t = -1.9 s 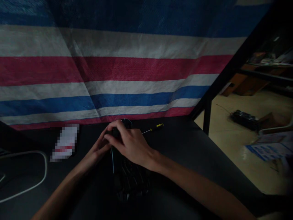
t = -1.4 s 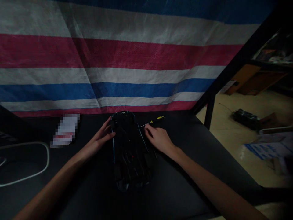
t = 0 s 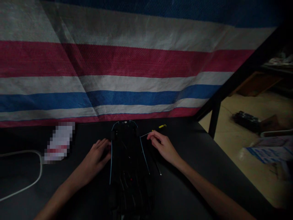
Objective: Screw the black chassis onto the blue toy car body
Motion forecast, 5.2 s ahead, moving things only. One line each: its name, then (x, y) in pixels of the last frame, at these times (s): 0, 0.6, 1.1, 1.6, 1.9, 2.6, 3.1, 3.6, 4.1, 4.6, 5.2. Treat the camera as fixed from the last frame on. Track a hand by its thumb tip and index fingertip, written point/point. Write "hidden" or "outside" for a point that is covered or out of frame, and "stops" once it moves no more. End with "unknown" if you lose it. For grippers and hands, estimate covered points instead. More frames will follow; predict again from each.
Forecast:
thin black screwdriver: (157, 166) (157, 166) (157, 166) (157, 166) (157, 166) (157, 166) (157, 166) (157, 166) (161, 145) (154, 153) hidden
left hand: (113, 153)/(115, 149) (113, 153)/(114, 152) (114, 152)/(114, 153) (114, 152)/(112, 154) (113, 152)/(112, 154) (113, 151)/(112, 152) (112, 151)/(113, 150) (107, 141)/(107, 130) (115, 146)/(111, 131) stops
right hand: (151, 137)/(148, 141) (151, 138)/(148, 141) (151, 138)/(149, 141) (151, 138)/(149, 141) (151, 137)/(148, 141) (150, 138)/(148, 141) (150, 147)/(147, 142) (150, 150)/(146, 145) (164, 140)/(168, 133) (158, 147)/(159, 141) (146, 138)/(141, 136)

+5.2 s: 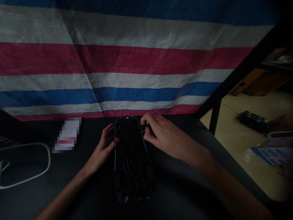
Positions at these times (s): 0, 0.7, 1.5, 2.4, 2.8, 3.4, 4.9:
right hand: (146, 129)/(142, 127) (145, 129)/(144, 129) (143, 133)/(141, 130) (146, 129)/(141, 128) (144, 131)/(144, 133) (146, 135)/(139, 131) (148, 130)/(146, 129)

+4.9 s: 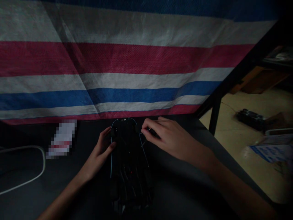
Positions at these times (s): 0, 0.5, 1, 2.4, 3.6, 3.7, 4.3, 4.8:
right hand: (145, 134)/(144, 133) (144, 146)/(141, 146) (146, 140)/(142, 138) (147, 135)/(143, 133) (147, 139)/(146, 137) (146, 135)/(147, 135) (147, 140)/(145, 139) (147, 143)/(144, 142)

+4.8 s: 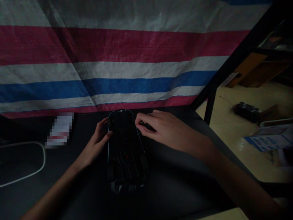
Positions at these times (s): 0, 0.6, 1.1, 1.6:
left hand: (112, 131)/(109, 119) (111, 131)/(109, 119) (110, 130)/(108, 118) (133, 140)/(135, 137)
right hand: (140, 129)/(138, 129) (144, 129)/(138, 124) (138, 123)/(138, 123) (143, 125)/(138, 122)

